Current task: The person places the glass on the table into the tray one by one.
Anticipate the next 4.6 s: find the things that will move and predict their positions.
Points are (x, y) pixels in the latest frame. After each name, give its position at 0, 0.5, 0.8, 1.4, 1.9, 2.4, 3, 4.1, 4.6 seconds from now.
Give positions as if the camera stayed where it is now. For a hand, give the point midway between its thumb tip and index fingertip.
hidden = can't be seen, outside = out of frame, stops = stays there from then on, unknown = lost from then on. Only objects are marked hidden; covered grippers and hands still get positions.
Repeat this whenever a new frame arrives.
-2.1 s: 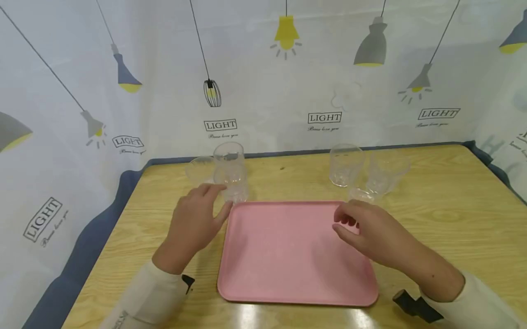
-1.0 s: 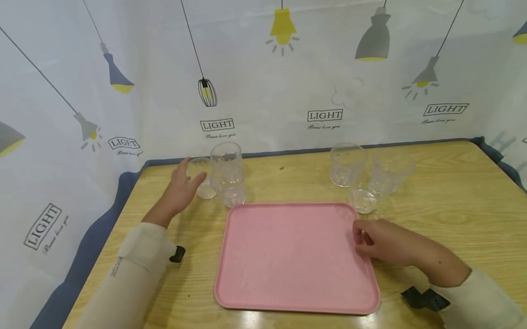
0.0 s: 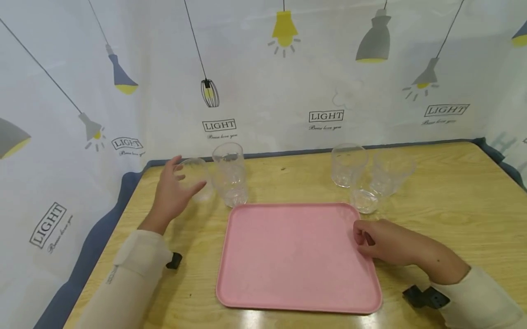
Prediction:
clear drinking glass: (195, 179) (181, 190) (200, 203) (257, 227) (285, 248) (296, 262) stops
left hand: (196, 168) (186, 180) (205, 191) (262, 222) (290, 245) (301, 259) (304, 261) (284, 227) (237, 179)

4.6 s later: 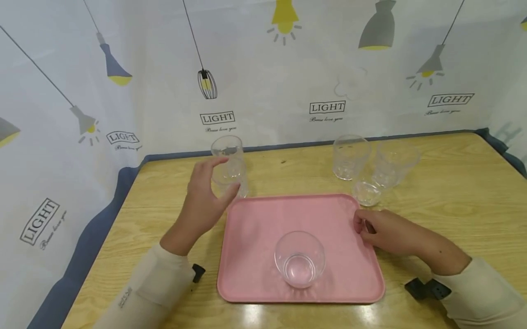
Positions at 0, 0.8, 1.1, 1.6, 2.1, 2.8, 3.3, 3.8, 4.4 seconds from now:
clear faceted drinking glass: (231, 181) (231, 181) (231, 181) (232, 180) (231, 180) (226, 179) (224, 192) (235, 217) (244, 243)
left hand: (237, 173) (232, 166) (232, 169) (234, 170) (234, 170) (230, 169) (231, 188) (244, 212) (251, 238)

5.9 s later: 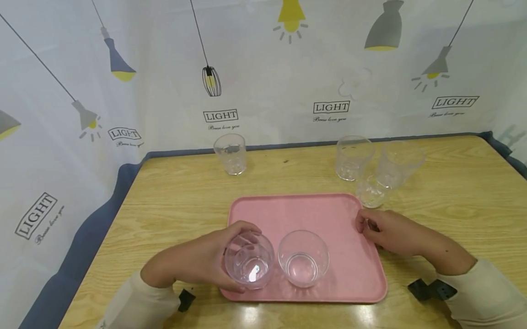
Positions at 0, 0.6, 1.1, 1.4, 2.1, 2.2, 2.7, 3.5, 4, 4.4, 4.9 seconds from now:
left hand: (255, 256) (255, 257) (254, 239) (249, 218) (235, 188) (232, 184) (219, 161) (214, 143) (222, 141) (231, 141) (235, 140)

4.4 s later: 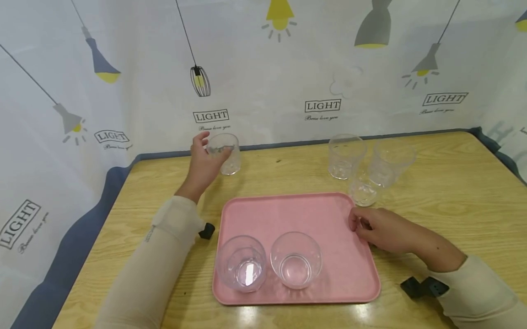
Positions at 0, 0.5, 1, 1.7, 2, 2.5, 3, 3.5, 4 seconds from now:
clear faceted drinking glass: (226, 154) (226, 154) (226, 153) (222, 154) (221, 155) (224, 169) (233, 187) (238, 202) (240, 209)
left hand: (222, 141) (226, 141) (227, 143) (224, 144) (224, 147) (229, 160) (237, 181) (243, 196) (246, 203)

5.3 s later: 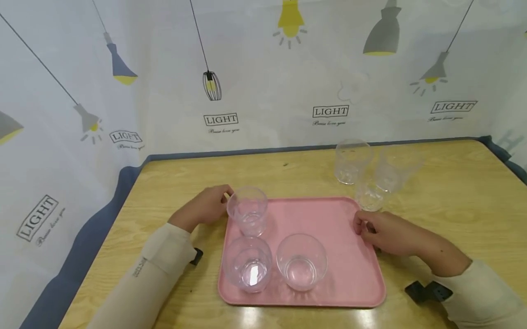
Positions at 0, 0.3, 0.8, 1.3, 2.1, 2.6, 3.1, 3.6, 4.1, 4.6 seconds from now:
clear drinking glass: (376, 187) (376, 187) (376, 187) (376, 187) (376, 187) (376, 186) (376, 185) (375, 182) (369, 184) (349, 186)
right hand: (354, 228) (354, 228) (354, 228) (357, 211) (376, 173) (374, 175) (374, 176) (371, 177) (364, 181) (342, 182)

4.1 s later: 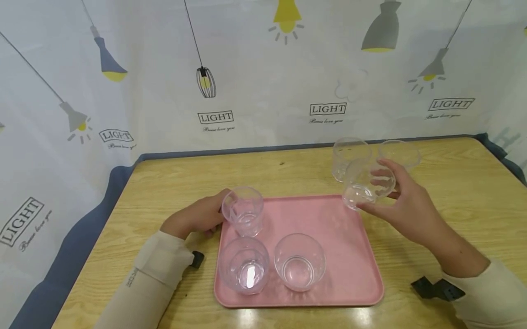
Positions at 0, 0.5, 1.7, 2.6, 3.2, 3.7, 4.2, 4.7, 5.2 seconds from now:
clear drinking glass: (367, 184) (346, 186) (302, 206) (293, 209) stops
clear faceted drinking glass: (398, 161) (398, 161) (398, 161) (398, 161) (398, 161) (398, 161) (398, 161) (393, 165) (389, 172)
right hand: (363, 181) (340, 182) (301, 201) (291, 203) (329, 181) (387, 151) (395, 150) (395, 153) (386, 161)

